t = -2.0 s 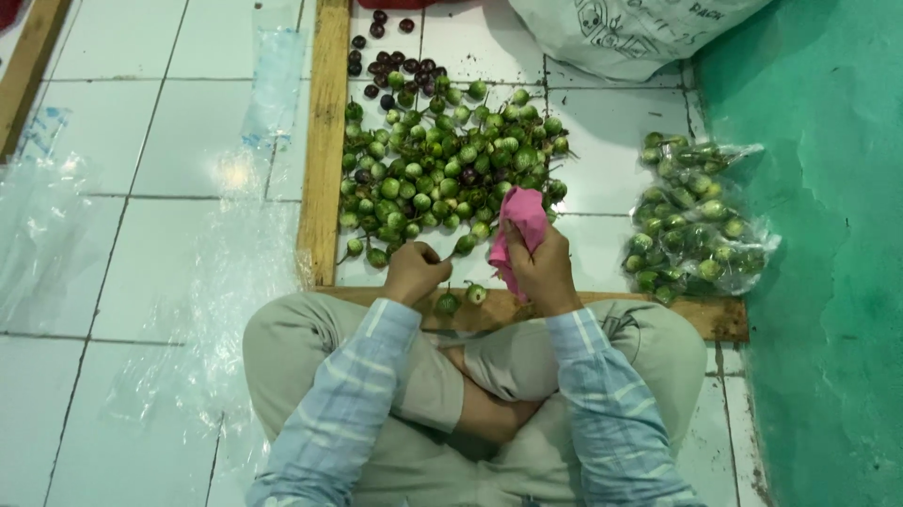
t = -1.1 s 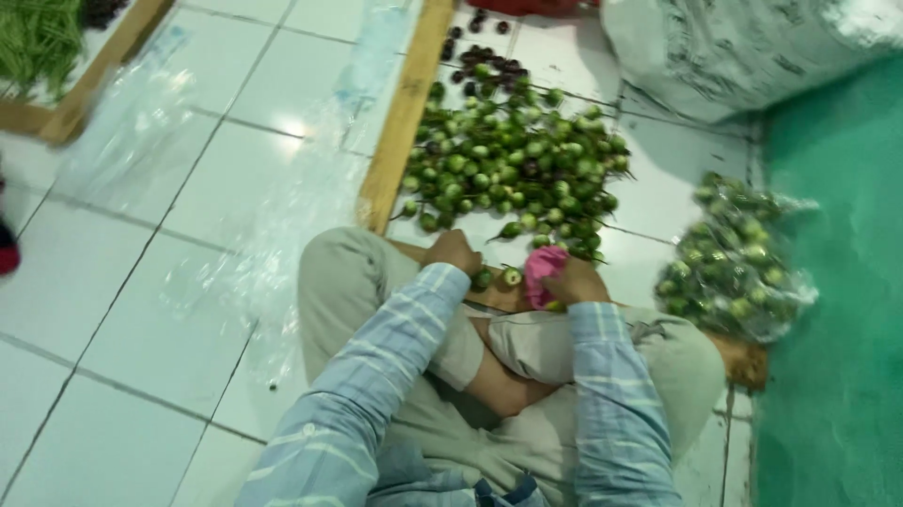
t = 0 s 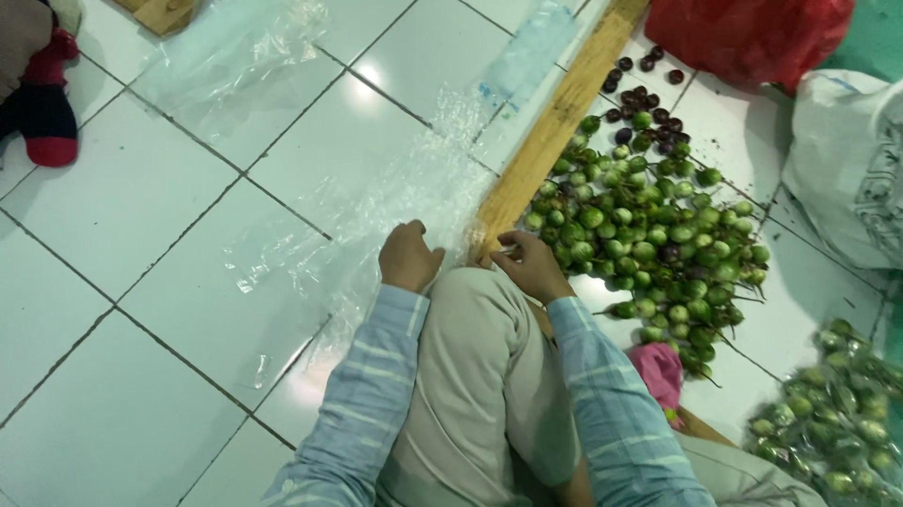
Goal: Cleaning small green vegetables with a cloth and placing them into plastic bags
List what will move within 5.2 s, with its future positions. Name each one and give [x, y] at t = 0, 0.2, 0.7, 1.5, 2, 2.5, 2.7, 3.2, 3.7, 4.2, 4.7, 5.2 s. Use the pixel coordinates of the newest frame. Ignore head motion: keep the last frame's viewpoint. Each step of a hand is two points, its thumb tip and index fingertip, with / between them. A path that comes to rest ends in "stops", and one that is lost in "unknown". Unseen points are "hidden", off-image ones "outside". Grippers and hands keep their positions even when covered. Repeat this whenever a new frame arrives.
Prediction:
small clear plastic bag: hidden [453, 230] [486, 214] [746, 268] [797, 328] [730, 321] [718, 306] [721, 306] [743, 319] [763, 338] [726, 340] [701, 297]
left hand: [442, 250]/[422, 234] [441, 259]/[422, 242] [419, 243]/[411, 231] [753, 321]/[772, 309] [734, 325]/[738, 324] [695, 331]/[683, 336] [683, 314]/[670, 322] [723, 349]/[708, 327] [731, 340]/[734, 342] [753, 333]/[741, 339] [699, 343]/[719, 330] [676, 286]/[671, 288]
right hand: [490, 252]/[500, 237] [470, 246]/[485, 212] [507, 216]/[506, 207] [752, 330]/[793, 311] [758, 341]/[762, 343] [754, 340]/[771, 335] [726, 341]/[726, 325] [740, 350]/[768, 337] [748, 357]/[764, 338] [778, 347]/[794, 326] [750, 353]/[798, 332] [649, 377]/[660, 344]

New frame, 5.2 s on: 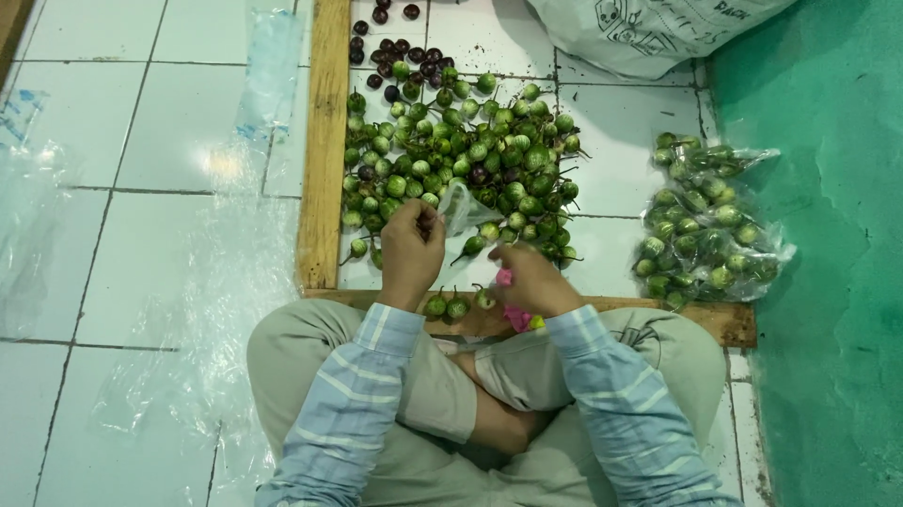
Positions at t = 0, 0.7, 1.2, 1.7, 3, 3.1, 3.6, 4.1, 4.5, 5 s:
small clear plastic bag: [463, 211] [464, 218] [486, 219] [478, 235] [490, 233] [490, 235] [482, 233] [480, 240] [471, 236] [449, 239]
pale green round eggplant: [484, 300] [496, 243] [495, 229] [487, 228] [495, 230] hidden hidden hidden hidden hidden
left hand: [436, 216]/[434, 220] [449, 226]/[447, 218] [469, 229]/[472, 232] [479, 245]/[475, 234] [475, 235]/[487, 227] [482, 236]/[494, 230] [471, 247]/[471, 231] [475, 248]/[475, 230] [455, 237]/[458, 233] [441, 235]/[441, 225]
right hand: [493, 296]/[492, 261] [485, 259]/[487, 227] [488, 240]/[502, 214] [484, 236]/[497, 226] [486, 242]/[497, 216] [484, 239]/[485, 229] [494, 246]/[499, 241] [495, 245]/[497, 241] [478, 242]/[487, 237] [450, 313]/[467, 304]

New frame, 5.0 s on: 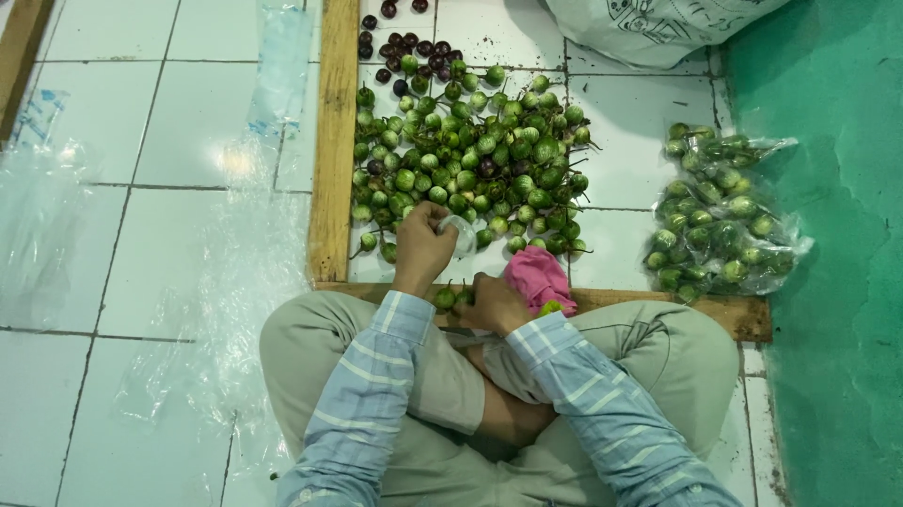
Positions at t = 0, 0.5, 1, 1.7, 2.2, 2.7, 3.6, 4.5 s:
small clear plastic bag: [457, 235] [466, 237] [487, 238] [477, 239] [475, 237] [458, 243] [469, 246] [477, 251]
small green round eggplant: [466, 300] [495, 254] [498, 237] hidden hidden hidden hidden hidden
small green round eggplant: [444, 299] [444, 299] [444, 299] [444, 299] [450, 293] [466, 297] [478, 240] [480, 255]
left hand: [449, 230]/[449, 220] [450, 220]/[454, 222] [487, 234]/[488, 231] [472, 229]/[472, 228] [466, 224]/[468, 226] [441, 222]/[446, 225] [459, 222]/[462, 221] [460, 241]/[463, 229]
right hand: [459, 309]/[476, 300] [497, 269]/[488, 243] [489, 246]/[498, 231] [487, 242]/[479, 226] [439, 298]/[455, 288] [471, 308]/[459, 287] [472, 247]/[481, 238] [497, 249]/[490, 238]

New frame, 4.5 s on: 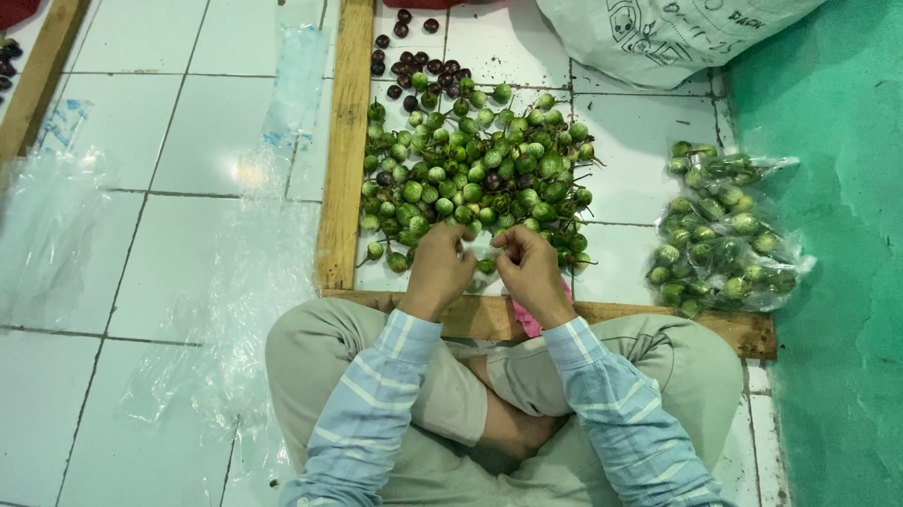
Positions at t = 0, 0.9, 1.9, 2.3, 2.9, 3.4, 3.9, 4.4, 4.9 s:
small clear plastic bag: [483, 261] [507, 257] [557, 239] [502, 282] [491, 262] [498, 284] [492, 254] [511, 249] [493, 251]
left hand: [466, 250]/[469, 239] [485, 271]/[490, 225] [504, 268]/[514, 277] [496, 283]/[494, 290] [494, 277]/[487, 276] [507, 268]/[519, 266] [494, 246]/[497, 236] [511, 244]/[516, 236] [492, 239]/[492, 244]
right hand: [502, 260]/[496, 248] [525, 242]/[515, 226] [594, 205]/[584, 194] [518, 297]/[514, 292] [513, 255]/[516, 272] [514, 255]/[504, 250] [494, 266]/[492, 228] [522, 253]/[519, 226] [510, 249]/[507, 238]

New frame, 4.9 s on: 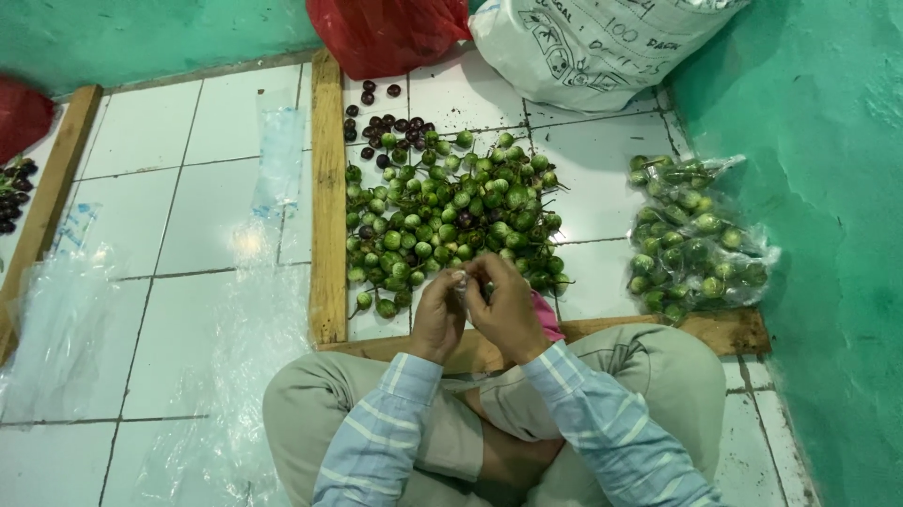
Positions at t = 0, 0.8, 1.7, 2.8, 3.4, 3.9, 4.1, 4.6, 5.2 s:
pink cloth: [543, 318] [543, 318] [543, 318] [543, 318] [510, 310] [557, 241] [563, 234] [578, 220] [552, 211]
small clear plastic bag: [467, 286] [541, 234] [706, 198] [688, 201] stops
left hand: [460, 275]/[461, 279] [533, 242]/[547, 238] [736, 195]/[714, 180] [489, 307]/[478, 288] [464, 310]/[452, 290] [504, 228]/[494, 218] [525, 197]/[511, 187] [530, 198]/[518, 193] [515, 194]/[518, 201]
right hand: [470, 283]/[466, 273] [546, 246]/[553, 228] [726, 225]/[732, 211] [577, 248]/[589, 234] [506, 316]/[509, 314] [568, 239]/[562, 236] [579, 236]/[572, 235] [589, 224]/[580, 217] [545, 216]/[556, 202]

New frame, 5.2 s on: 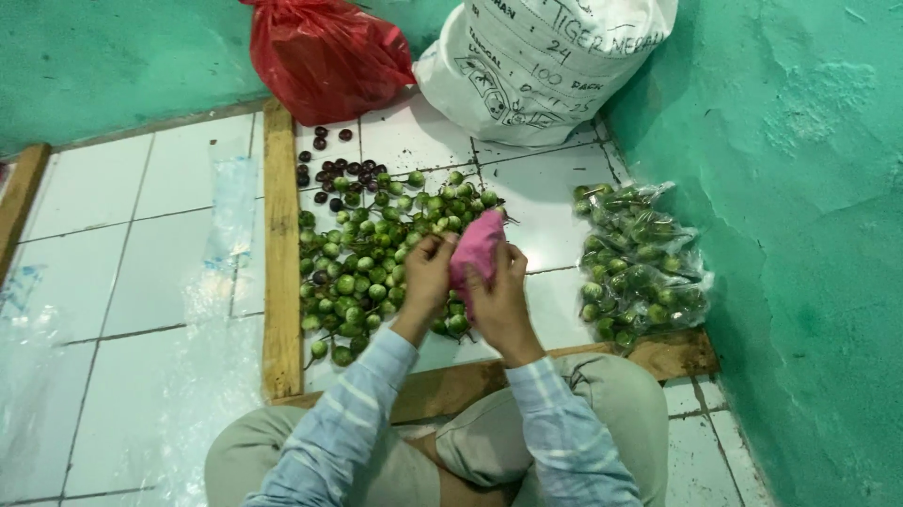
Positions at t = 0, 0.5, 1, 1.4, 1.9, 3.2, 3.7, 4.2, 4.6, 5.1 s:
pink cloth: [477, 253] [474, 297] [433, 304] [439, 297] [440, 302] [407, 324] [435, 306] [452, 296] [424, 315] [421, 322]
larger green round eggplant: hidden [435, 297] [428, 310] [422, 321] hidden hidden hidden [420, 317] hidden hidden
left hand: [453, 234]/[457, 240] [409, 278]/[416, 283] [406, 298]/[420, 299] [399, 303]/[419, 296] [437, 318]/[444, 333] [380, 284]/[408, 263] [419, 308]/[433, 303] [400, 302]/[415, 306] [413, 301]/[426, 301] [396, 297]/[416, 325]
right hand: [472, 259]/[486, 242] [487, 267]/[469, 299] [423, 308]/[421, 321] [432, 290]/[427, 303] [428, 295]/[421, 299] [379, 336]/[394, 346] [410, 303]/[418, 319] [474, 279]/[451, 270] [408, 319]/[426, 327] [398, 317]/[410, 314]

